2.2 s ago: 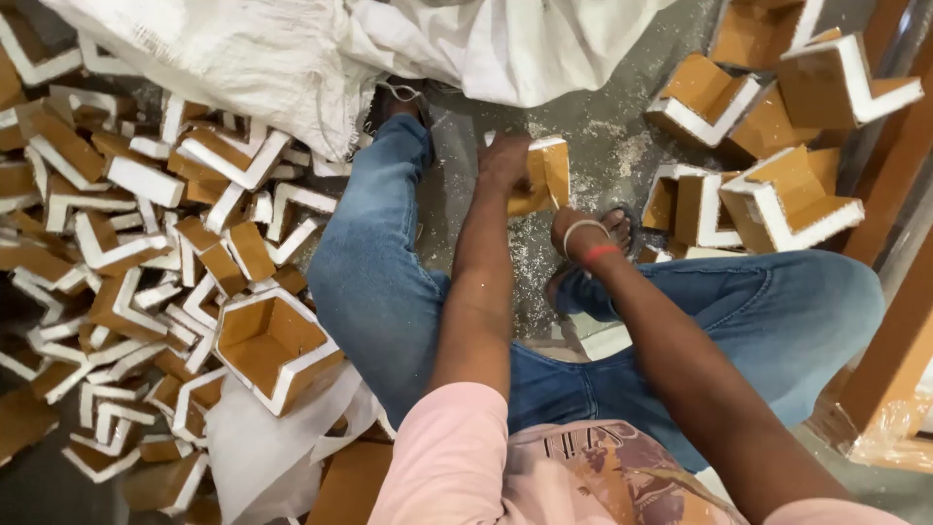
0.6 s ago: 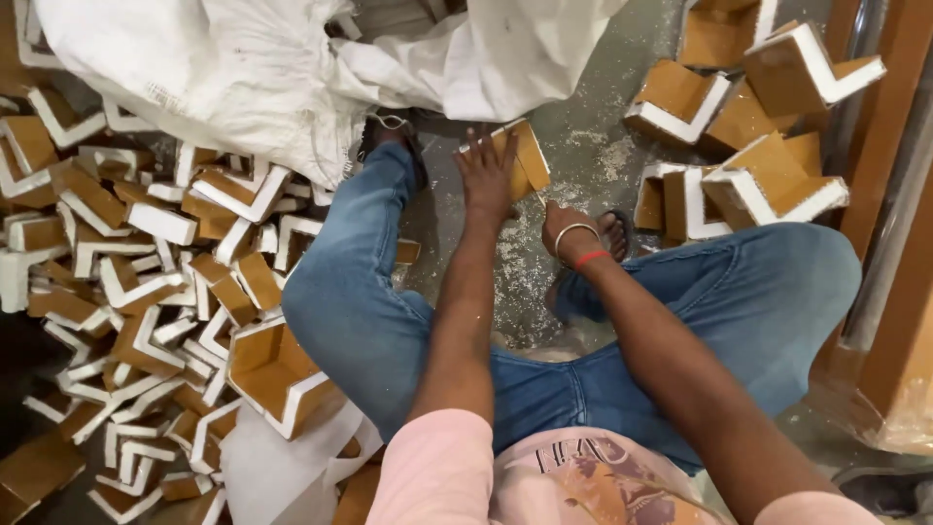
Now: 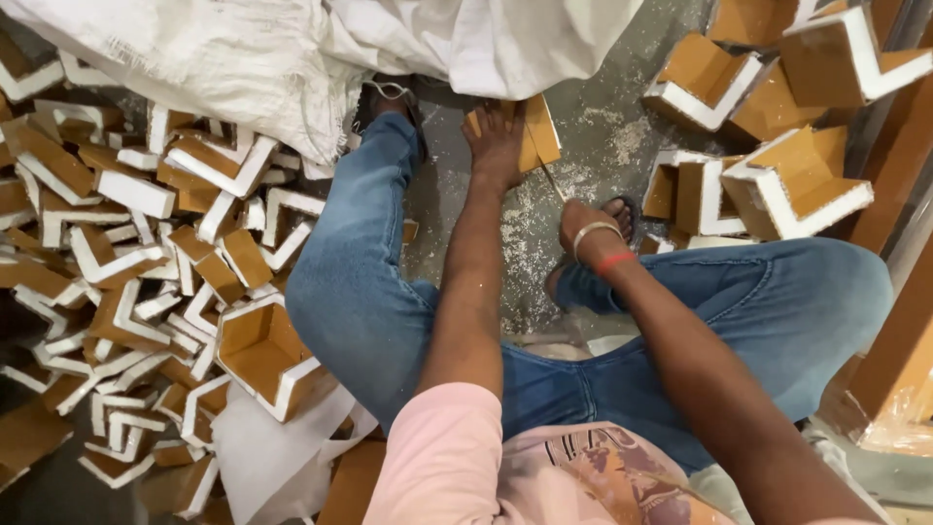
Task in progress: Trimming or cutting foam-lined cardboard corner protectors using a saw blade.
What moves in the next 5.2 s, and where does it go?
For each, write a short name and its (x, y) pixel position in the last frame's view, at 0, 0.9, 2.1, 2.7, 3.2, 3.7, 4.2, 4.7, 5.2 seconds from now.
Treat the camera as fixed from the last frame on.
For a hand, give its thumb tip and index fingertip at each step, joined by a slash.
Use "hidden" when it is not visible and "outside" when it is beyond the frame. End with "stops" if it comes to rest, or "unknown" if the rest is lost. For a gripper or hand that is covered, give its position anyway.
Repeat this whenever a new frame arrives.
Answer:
saw blade with pale handle: (545, 168) (544, 173) (554, 171) (555, 173) (565, 169) (557, 168) (551, 161) (546, 161) (548, 176)
left hand: (516, 182)/(520, 100) (510, 183)/(518, 101) (530, 189)/(545, 117) (517, 167)/(526, 113) (524, 173)/(526, 110) (511, 181)/(526, 114) (528, 195)/(511, 117) stops
right hand: (569, 226)/(576, 224) (582, 234)/(588, 230) (567, 207)/(576, 203) (577, 217)/(585, 215) (580, 209)/(589, 208) (572, 214)/(578, 213) (564, 203)/(572, 197) (560, 198)/(568, 191) (570, 220)/(574, 216)

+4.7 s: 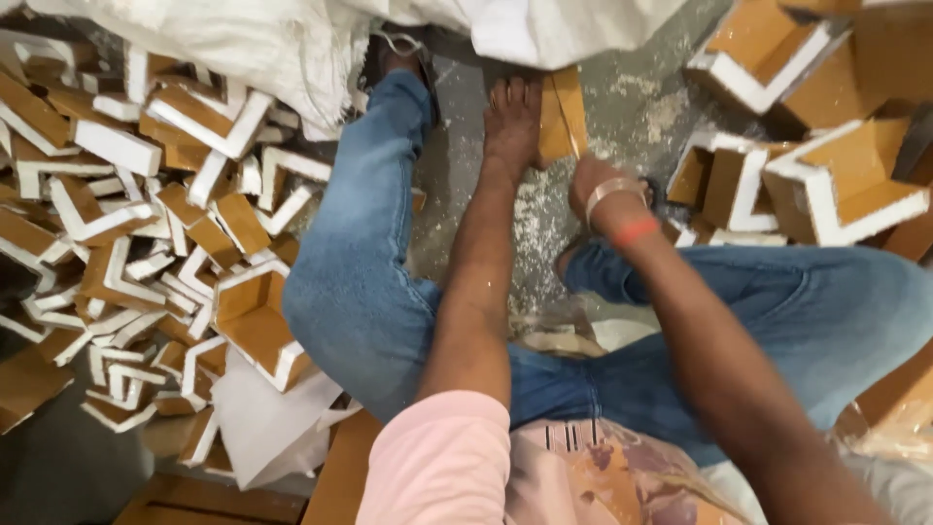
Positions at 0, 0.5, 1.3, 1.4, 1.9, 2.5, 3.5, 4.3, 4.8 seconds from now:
saw blade with pale handle: (569, 131) (568, 148) (562, 127) (568, 145) (569, 150) (577, 173) (599, 125) (660, 111) (650, 116)
foam-lined cardboard corner protector: (545, 117) (541, 118) (541, 109) (542, 114) (543, 110) (538, 114) (526, 128) (583, 203) (590, 207)
left hand: (541, 165)/(533, 77) (536, 169)/(531, 73) (533, 161)/(529, 69) (534, 162)/(530, 75) (534, 160)/(529, 72) (537, 163)/(526, 68) (534, 176)/(518, 57) (627, 203)/(551, 90) (591, 176)/(597, 147)
right hand: (580, 174)/(590, 167) (589, 198)/(593, 193) (574, 168)/(582, 163) (583, 210)/(588, 202) (590, 220)/(597, 211) (601, 234)/(606, 227) (611, 170)/(618, 162) (647, 227)/(682, 171) (667, 208)/(692, 177)

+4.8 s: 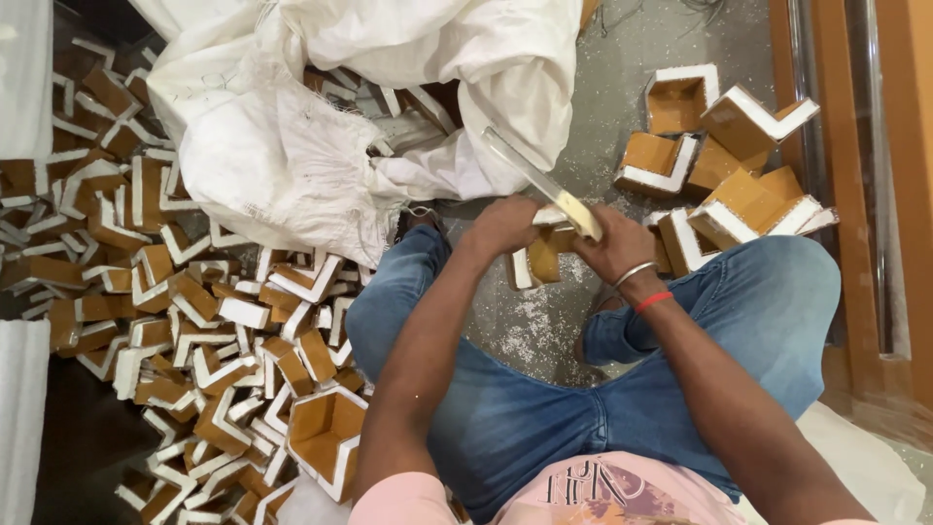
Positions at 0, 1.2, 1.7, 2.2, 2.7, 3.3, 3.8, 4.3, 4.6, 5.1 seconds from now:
saw blade with pale handle: (542, 182) (572, 146) (586, 134) (571, 115) (553, 140) (555, 140) (674, 94) (664, 94) (643, 107) (564, 110)
foam-lined cardboard corner protector: (536, 251) (529, 198) (531, 193) (535, 200) (543, 211) (554, 210) (567, 143) (557, 166) (560, 176) (534, 188)
left hand: (531, 232)/(534, 218) (507, 175)/(508, 160) (518, 185)/(522, 159) (520, 187)/(529, 163) (532, 194)/(538, 175) (540, 197)/(549, 160) (526, 153)/(512, 111) (483, 148)/(509, 136) (505, 156)/(514, 158) (504, 178)/(504, 176)
right hand: (578, 232)/(588, 212) (555, 191)/(565, 199) (558, 172)/(565, 177) (558, 181)/(564, 185) (559, 188)/(564, 162) (569, 182)/(562, 156) (635, 146)/(637, 141) (608, 162)/(624, 146) (603, 164)/(617, 139) (579, 174)/(601, 144)

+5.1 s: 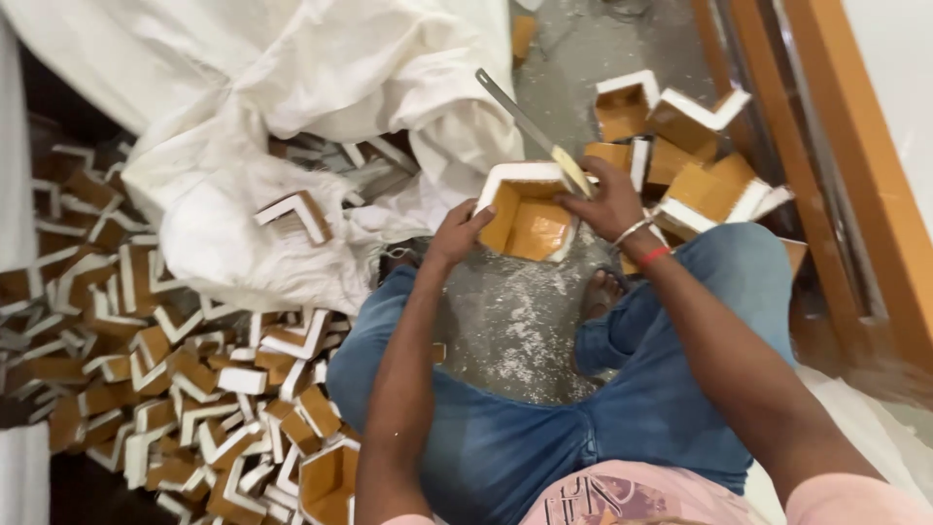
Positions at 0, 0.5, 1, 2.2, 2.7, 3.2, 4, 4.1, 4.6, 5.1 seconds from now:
saw blade with pale handle: (539, 139) (605, 160) (789, 95) (664, 58) (659, 77) (575, 143) (615, 122) (601, 136) (572, 254) (614, 193)
foam-lined cardboard corner protector: (528, 213) (554, 212) (731, 167) (781, 167) stops
foam-lined cardboard corner protector: hidden hidden hidden hidden hidden hidden (558, 206) (549, 216) (529, 269) (560, 237)
left hand: (494, 208)/(494, 206) (522, 218)/(510, 189) (503, 203)/(484, 186) (475, 154)/(484, 144) unknown
right hand: (563, 196)/(579, 165) (594, 204)/(616, 172) (768, 153)/(818, 128) (641, 91)/(638, 105) (636, 114)/(634, 128) (567, 184)/(577, 174) (594, 182)/(602, 153) (586, 190)/(591, 161) (589, 270)/(592, 266) (583, 228)/(607, 229)

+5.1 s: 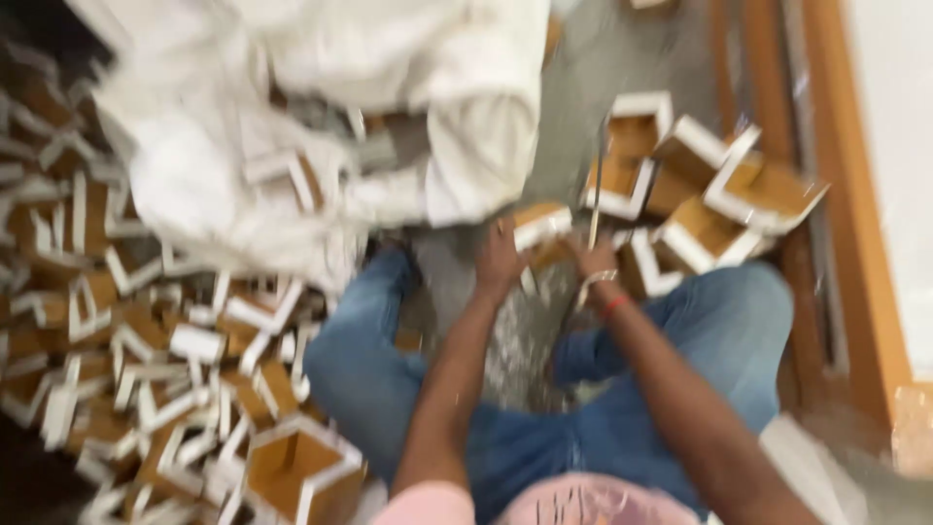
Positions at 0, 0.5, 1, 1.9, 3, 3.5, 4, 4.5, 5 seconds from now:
saw blade with pale handle: (596, 204) (596, 201) (548, 265) (522, 269) (517, 273) (505, 254) (513, 269) stops
foam-lined cardboard corner protector: (539, 241) (554, 240) (507, 274) (505, 278) (506, 271) stops
left hand: (532, 251)/(512, 221) (547, 256)/(537, 198) (508, 280)/(497, 250) (501, 278)/(492, 261) (502, 290)/(488, 254) (495, 275)/(487, 252) stops
right hand: (564, 235)/(584, 238) (587, 246)/(589, 218) (555, 280)/(563, 281) (542, 304)/(549, 301) (533, 301)/(539, 299) (524, 279)/(532, 277) (533, 303)/(540, 301) (529, 299)/(536, 295) (538, 311)/(545, 306)

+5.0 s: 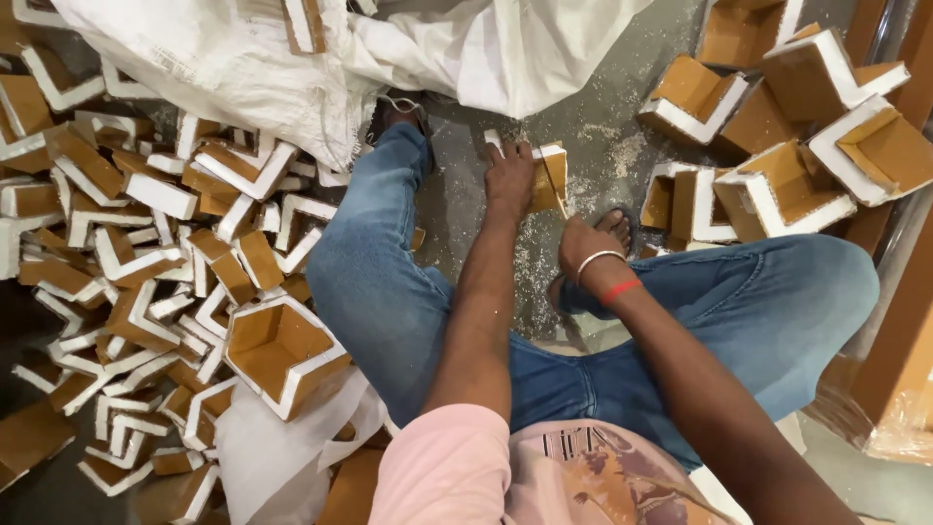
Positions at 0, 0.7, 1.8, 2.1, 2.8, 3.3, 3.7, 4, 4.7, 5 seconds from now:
saw blade with pale handle: (553, 187) (549, 166) (549, 176) (559, 198) (561, 209) (565, 211) (565, 206) (558, 200) (556, 205) (567, 229)
left hand: (524, 189)/(520, 155) (529, 190)/(522, 148) (526, 183)/(520, 145) (524, 171)/(520, 144) (531, 188)/(520, 142) (550, 186)/(521, 146) (536, 188)/(519, 144) (530, 183)/(520, 146) (534, 199)/(519, 140) (531, 198)/(518, 139)
right hand: (568, 240)/(575, 234) (564, 220)/(568, 218) (567, 221)/(571, 221) (579, 241)/(584, 236) (586, 250)/(590, 249) (589, 264)/(593, 255) (592, 259)/(594, 256) (580, 246)/(582, 246) (574, 245)/(578, 241) (587, 272)/(593, 268)

